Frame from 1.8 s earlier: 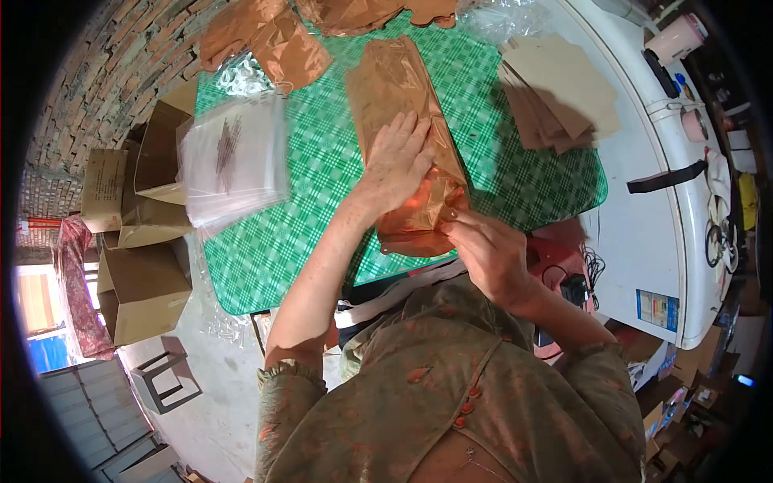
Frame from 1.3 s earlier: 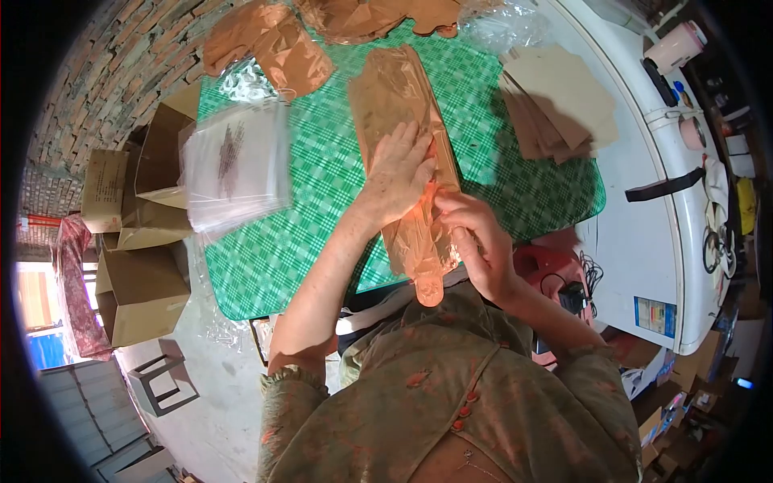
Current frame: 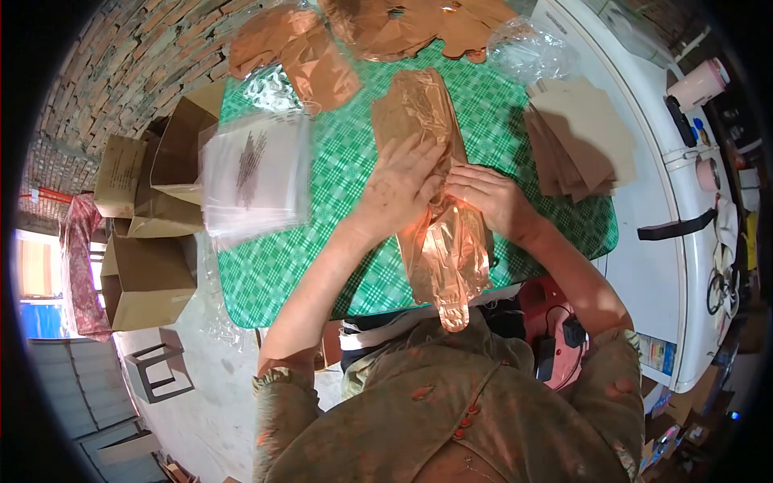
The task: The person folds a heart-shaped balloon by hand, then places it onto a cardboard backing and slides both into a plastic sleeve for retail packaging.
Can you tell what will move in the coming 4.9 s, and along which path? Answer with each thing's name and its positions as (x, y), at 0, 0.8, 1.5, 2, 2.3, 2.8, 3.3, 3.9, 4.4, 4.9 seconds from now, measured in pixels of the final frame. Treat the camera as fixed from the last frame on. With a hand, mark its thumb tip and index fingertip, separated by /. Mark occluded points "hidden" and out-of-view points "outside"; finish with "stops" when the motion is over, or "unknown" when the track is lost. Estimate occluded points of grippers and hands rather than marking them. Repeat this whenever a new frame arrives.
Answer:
copper foil balloon: (429, 191) (435, 219) (414, 146) (411, 152) stops
left hand: (438, 179)/(438, 144) (418, 245)/(428, 210) (391, 224)/(386, 208) (387, 211)/(380, 215) (384, 213)/(377, 216) (379, 198)/(370, 208) (381, 200)/(370, 213) (387, 216)/(377, 218) (385, 220)/(373, 221) (443, 221)/(436, 162)
right hand: (462, 204)/(452, 188) (468, 232)/(455, 217) (442, 164)/(447, 181) (438, 157)/(443, 175) (438, 160)/(448, 175) (431, 163)/(444, 177) (432, 160)/(447, 177) (432, 161)/(445, 175) (431, 160)/(448, 170) (437, 160)/(442, 164)

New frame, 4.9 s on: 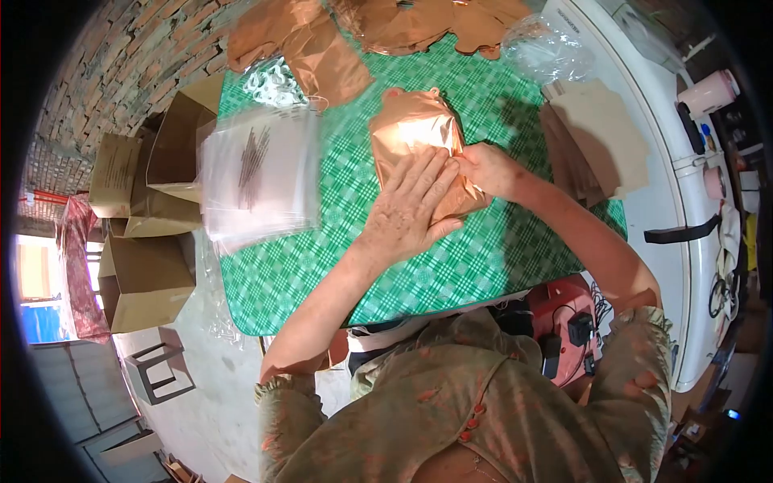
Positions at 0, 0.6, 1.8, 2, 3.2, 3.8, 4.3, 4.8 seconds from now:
left hand: (460, 226)/(454, 164) (461, 224)/(456, 165) (439, 183)/(447, 144) (440, 183)/(446, 145) (446, 187)/(448, 148) (446, 189)/(446, 145) stops
right hand: (452, 160)/(456, 164) (488, 196)/(491, 189) (474, 175)/(459, 151) (475, 178)/(458, 156) (480, 192)/(483, 186) (445, 213)/(455, 154) (447, 150)/(447, 114) (419, 149)/(423, 100)

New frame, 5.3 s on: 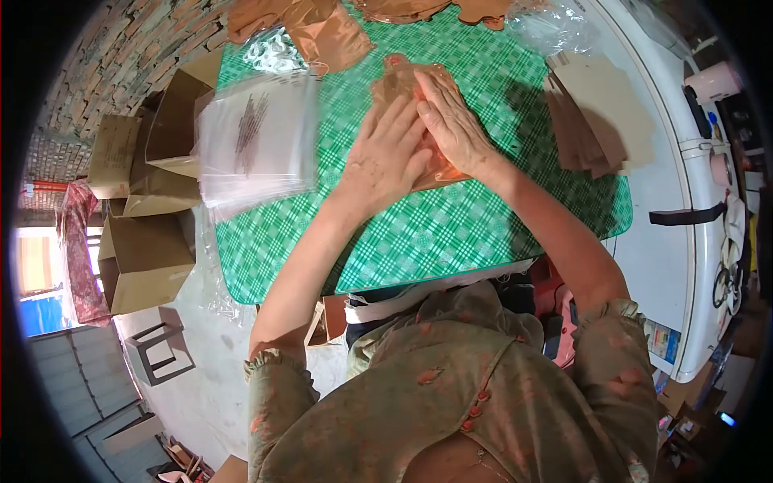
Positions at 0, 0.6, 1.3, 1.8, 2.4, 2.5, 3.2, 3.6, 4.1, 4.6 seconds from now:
left hand: (428, 155)/(428, 110) (449, 230)/(440, 165) (460, 237)/(445, 173) (458, 235)/(443, 175) unknown
right hand: (420, 106)/(421, 70) (422, 109)/(418, 77) (429, 105)/(426, 74) (404, 162)/(380, 137) (408, 103)/(383, 75) (404, 127)/(377, 111) (381, 128)/(375, 127) (377, 134)/(370, 132) (385, 140)/(372, 142) (384, 139)/(383, 139)

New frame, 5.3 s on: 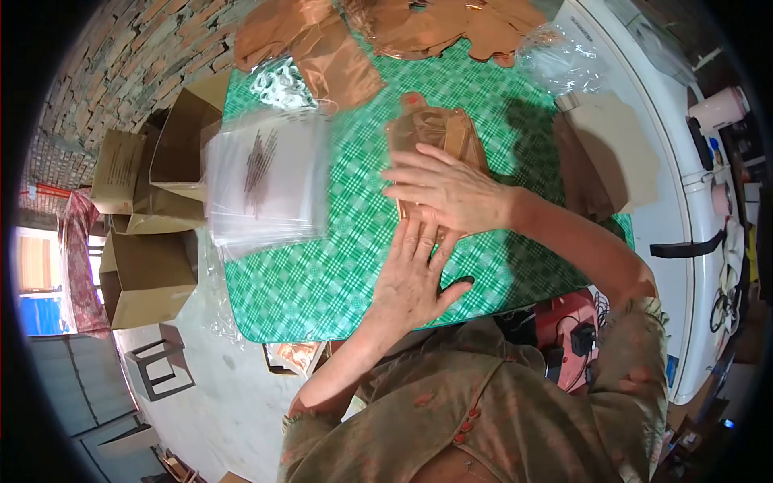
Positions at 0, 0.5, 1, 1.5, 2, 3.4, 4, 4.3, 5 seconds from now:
copper foil balloon: (438, 169) (440, 173) (445, 172) (429, 186) (442, 218) (446, 290) (451, 282) (450, 280) (450, 276)
left hand: (468, 284)/(455, 224) (467, 285)/(456, 223) (468, 285)/(459, 223) (404, 215)/(354, 170) (404, 191)/(385, 150) (404, 349)/(432, 299) (456, 268)/(458, 221) (457, 271)/(459, 224) (463, 276)/(465, 229)
right hand: (420, 216)/(388, 190) (428, 135)/(419, 103) (450, 132)/(462, 118) (447, 128)/(448, 124) (462, 183)/(467, 166) (519, 310)/(502, 284) (505, 247)/(493, 232) (496, 249)/(488, 227) (495, 244)/(489, 212)

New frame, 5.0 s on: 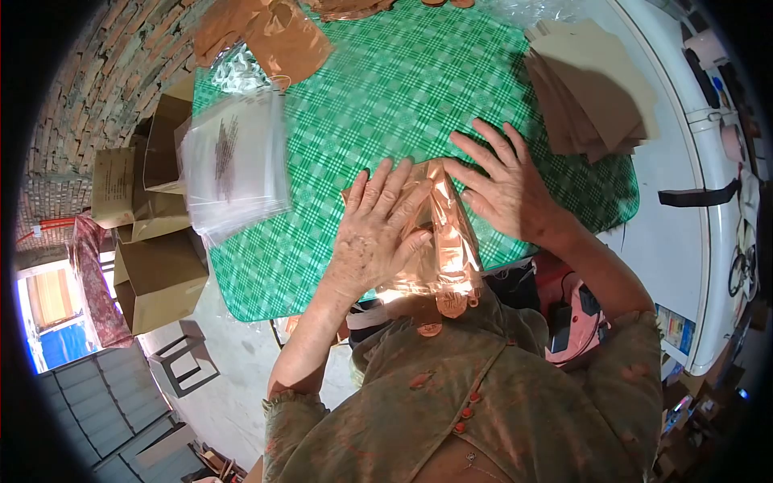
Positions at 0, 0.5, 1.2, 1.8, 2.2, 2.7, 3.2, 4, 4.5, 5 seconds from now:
copper foil balloon: (418, 234) (417, 235) (417, 240) (415, 246) (415, 244) (412, 245) (410, 245) (410, 245) (411, 247) (405, 251)
right hand: (468, 194)/(456, 160) (456, 215)/(438, 164) (476, 272)/(466, 241) (467, 254)/(452, 234) (461, 265)/(446, 230) (461, 269)/(447, 233) (457, 267)/(446, 231) (474, 280)/(450, 262) (469, 275)/(453, 271) (459, 276)/(445, 273)

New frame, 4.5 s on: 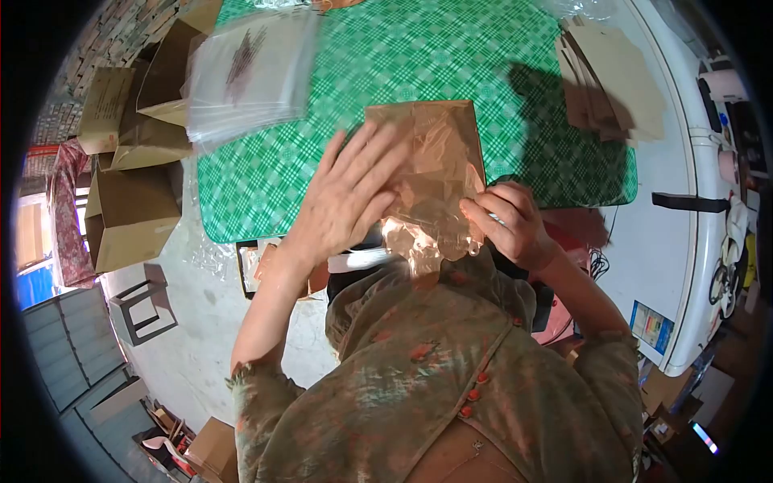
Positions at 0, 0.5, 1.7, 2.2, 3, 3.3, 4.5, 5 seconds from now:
copper foil balloon: (426, 176) (420, 178) (412, 154) stops
left hand: (389, 195)/(402, 145) (382, 238)/(402, 212) (382, 191)/(371, 198) (379, 177)/(365, 191) (450, 230)/(445, 156) (449, 229)/(443, 154) (406, 153)/(398, 91) (413, 157)/(399, 126)
right hand: (479, 216)/(468, 205) (470, 215)/(461, 204) (466, 186)/(468, 181) (472, 172)/(469, 168) (467, 171)/(466, 169) (483, 172)/(486, 149) (445, 239)/(450, 173) (443, 238)/(450, 171)

